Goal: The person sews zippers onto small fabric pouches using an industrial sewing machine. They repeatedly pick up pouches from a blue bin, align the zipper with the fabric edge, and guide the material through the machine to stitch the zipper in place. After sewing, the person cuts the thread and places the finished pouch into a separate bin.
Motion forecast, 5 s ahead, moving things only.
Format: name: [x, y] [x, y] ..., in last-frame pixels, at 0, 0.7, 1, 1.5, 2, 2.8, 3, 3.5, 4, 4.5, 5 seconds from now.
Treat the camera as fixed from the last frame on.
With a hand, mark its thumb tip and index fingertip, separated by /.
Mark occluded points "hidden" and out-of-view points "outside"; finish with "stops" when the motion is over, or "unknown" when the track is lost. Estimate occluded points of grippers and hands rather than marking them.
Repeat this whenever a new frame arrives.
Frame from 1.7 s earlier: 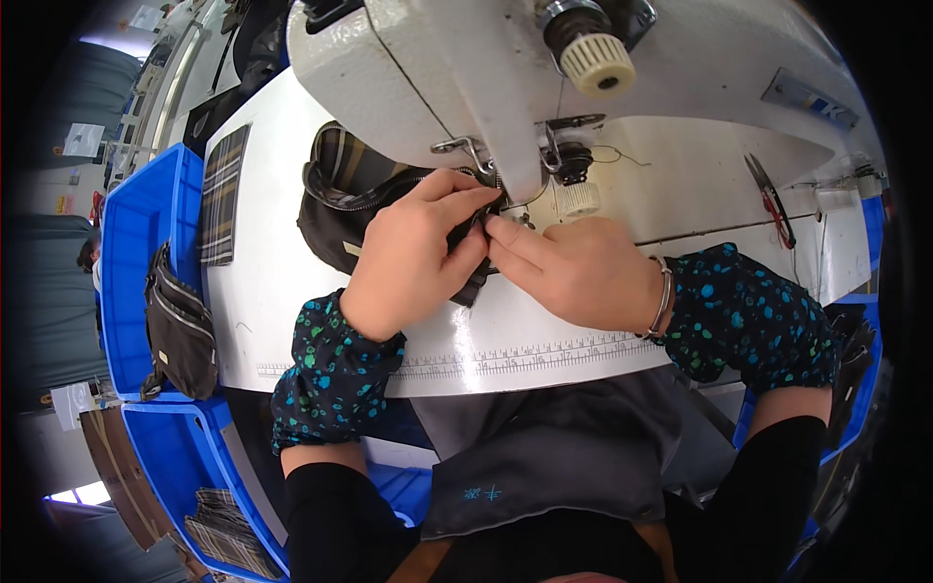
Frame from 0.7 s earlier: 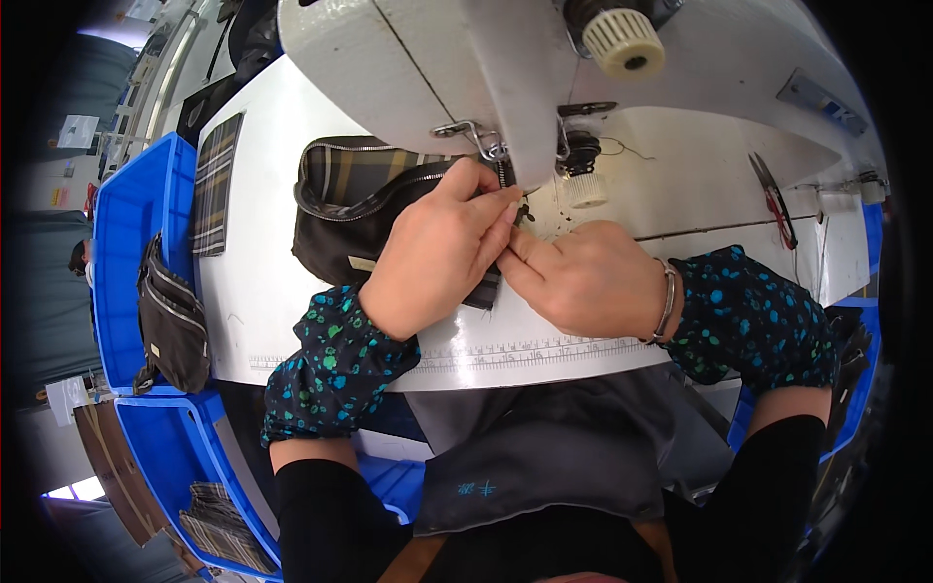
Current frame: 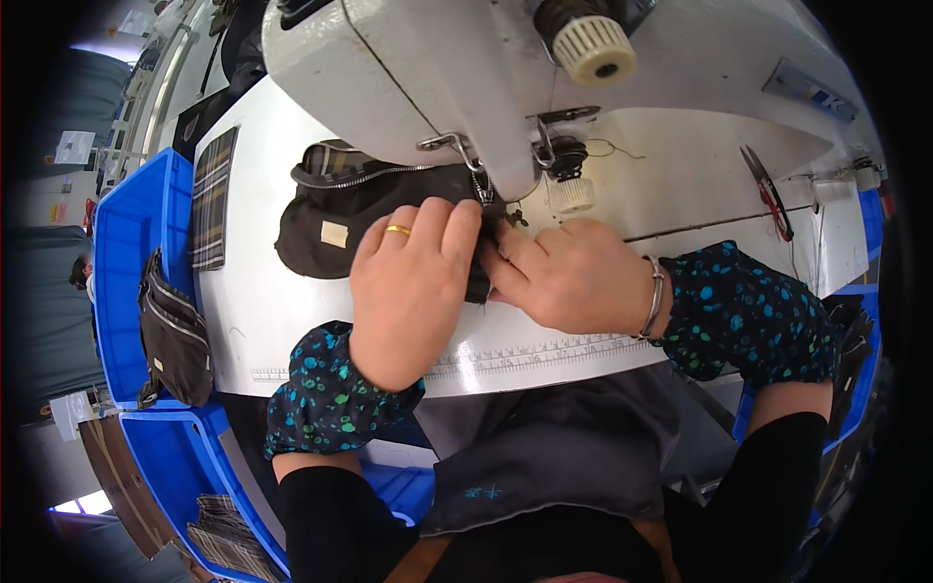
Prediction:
dark zippered pouch with plaid lining: [372, 213] [379, 233] [378, 227] [380, 224] [384, 230] [368, 218] [378, 222] [371, 205] [365, 202] stops
left hand: [442, 253]/[466, 208] [496, 245]/[505, 215] [483, 237]/[502, 198] [475, 249]/[489, 217] [467, 262]/[507, 211] [468, 245]/[480, 209] [482, 256]/[497, 226] [478, 216]/[498, 193] [471, 204]/[491, 187] [464, 192]/[485, 176] [466, 207]/[490, 185]
right hand: [519, 279]/[508, 252] [530, 286]/[532, 269] [530, 262]/[533, 246] [531, 283]/[526, 258] [532, 290]/[532, 266] [537, 263]/[528, 234] [538, 289]/[526, 259] [530, 261]/[515, 230] [526, 252]/[511, 218] [527, 252]/[498, 221] [517, 270]/[495, 235]

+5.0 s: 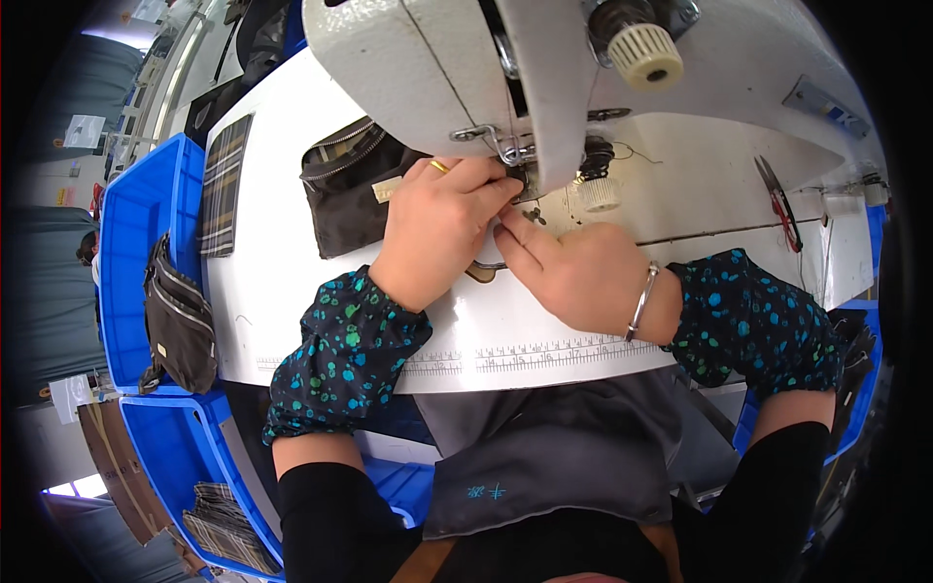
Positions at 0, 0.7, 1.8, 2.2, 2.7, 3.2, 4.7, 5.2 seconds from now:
dark zippered pouch with plaid lining: [382, 187] [389, 184] [432, 302] [437, 294] [442, 264] [461, 294] [444, 270] [445, 274]
left hand: [485, 203]/[510, 182] [486, 211]/[513, 174] [475, 225]/[493, 199] [489, 223]/[492, 199] [474, 232]/[504, 197] [510, 250]/[524, 209] [487, 309]/[495, 245] [492, 304]/[510, 261]
right hand: [533, 268]/[513, 232] [538, 270]/[515, 238] [520, 282]/[516, 265] [504, 303]/[497, 257] [528, 292]/[514, 261] [543, 298]/[536, 271] [531, 333]/[517, 303] [544, 339]/[536, 306]

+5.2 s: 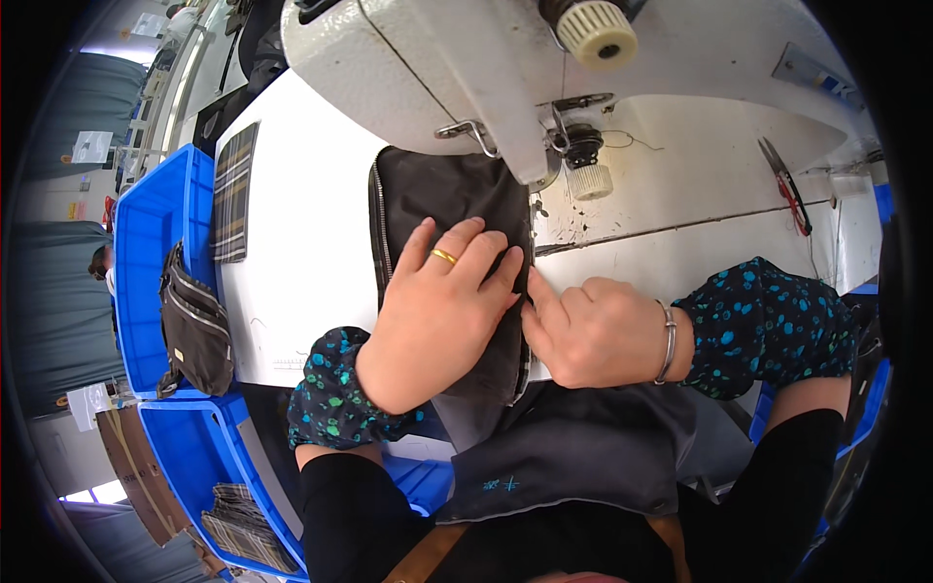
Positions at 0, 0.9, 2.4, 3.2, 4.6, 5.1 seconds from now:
dark zippered pouch with plaid lining: [452, 270] [457, 243] [448, 190] [438, 206] [427, 172] [425, 173]
left hand: [500, 298]/[516, 255] [511, 267]/[521, 229] [486, 265]/[491, 229] [495, 294]/[515, 261] [487, 236]/[513, 211] [496, 242]/[513, 212]
right hand: [554, 332]/[545, 299] [557, 335]/[555, 307] [532, 292]/[513, 272] [558, 298]/[553, 285] [559, 209]/[551, 200] [564, 226]/[565, 224]

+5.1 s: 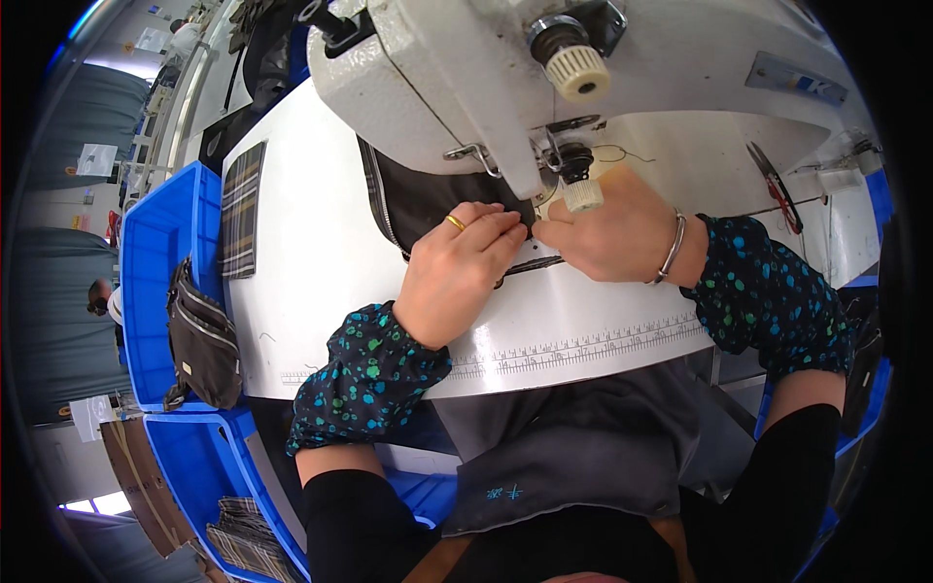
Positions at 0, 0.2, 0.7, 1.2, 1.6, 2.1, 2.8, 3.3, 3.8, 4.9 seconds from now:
dark zippered pouch with plaid lining: [434, 192] [436, 192] [409, 174] [391, 186] [520, 328] [870, 395] [858, 375] [852, 398] stops
plaid fabric panel: [242, 211] [242, 211] [242, 211] [242, 211] [242, 211] [242, 211] [242, 211] [242, 211] [247, 203] [358, 266]
left hand: [498, 257]/[513, 227] [494, 255]/[518, 227] [465, 203]/[498, 182] [465, 233]/[494, 206] outside unknown
right hand: [562, 239]/[562, 237] [565, 243]/[566, 239] [559, 216]/[558, 212] [553, 219]/[548, 210] [574, 322]/[547, 286] unknown

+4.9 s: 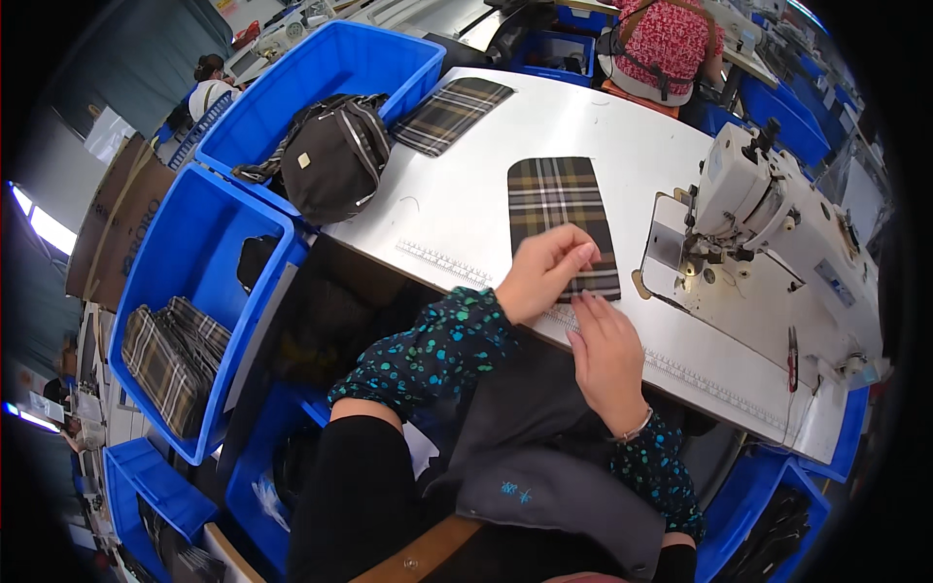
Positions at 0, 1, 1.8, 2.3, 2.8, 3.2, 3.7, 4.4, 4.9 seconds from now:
dark zippered pouch piece with label: [334, 157] [334, 157] [449, 246] [538, 398] [486, 397] [532, 416] [581, 427] [616, 378] [588, 267]
plaid fabric panel: [560, 222] [561, 261] [586, 271] [586, 271] [586, 271] [586, 271] [586, 271] [586, 271] [649, 276]
left hand: [587, 247]/[587, 254] [387, 217]/[366, 172] [260, 239]/[291, 210] [447, 317]/[450, 333] [413, 350]/[411, 362] [409, 315]/[426, 393] [608, 430]/[595, 431] [447, 364]/[461, 347] [537, 239]/[546, 216]
right hand: [571, 331]/[577, 305] [612, 322]/[626, 294] [593, 387]/[620, 319] [628, 443]/[638, 420] [547, 434]/[568, 370] [608, 442]/[612, 426] [612, 413]/[609, 421] [723, 403]/[712, 405] [644, 325]/[643, 315]

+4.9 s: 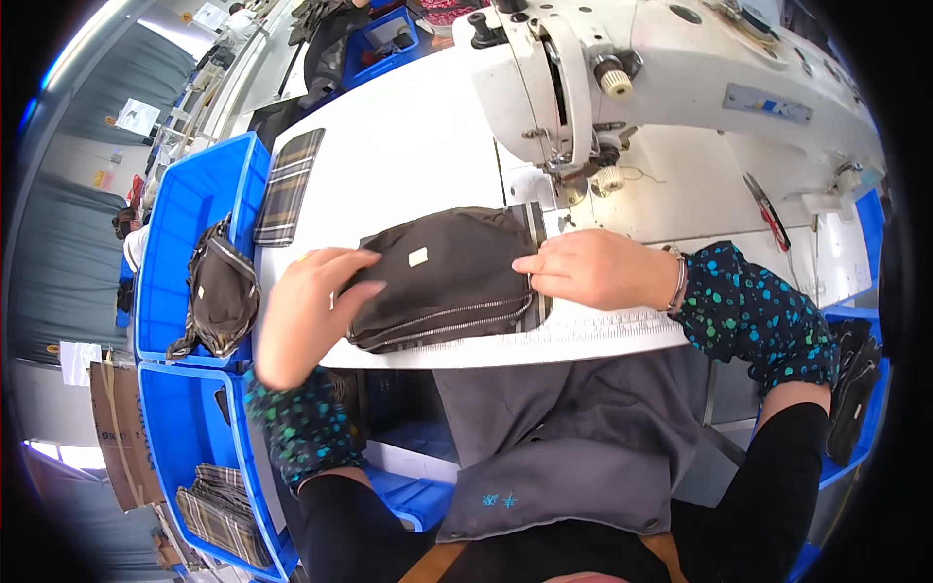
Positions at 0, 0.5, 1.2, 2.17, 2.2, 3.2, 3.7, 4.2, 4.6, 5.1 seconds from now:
dark zippered pouch piece with label: [445, 277] [460, 276] [469, 274] [466, 267] [466, 267] [468, 248] [465, 242] [462, 225] stops
plaid fabric panel: [528, 233] [516, 233] [532, 320] [535, 328] [534, 328] [549, 303] [551, 295] [409, 281] [408, 279] [413, 285]
left hand: [375, 289]/[372, 260] [501, 248]/[449, 240] [532, 236]/[515, 217] [531, 212]/[523, 206] [530, 211]/[523, 206] [542, 186]/[532, 177] [537, 183]/[530, 174] [541, 283]/[542, 234] [538, 264]/[558, 224] [535, 275]/[552, 230]
right hand: [554, 287]/[546, 278] [553, 309]/[540, 296] [564, 321]/[554, 304] [564, 289]/[561, 268] [565, 289]/[562, 268] [579, 261]/[579, 247] [580, 253]/[576, 237] [571, 237]/[581, 239] [579, 291]/[580, 275] [577, 295]/[569, 267]

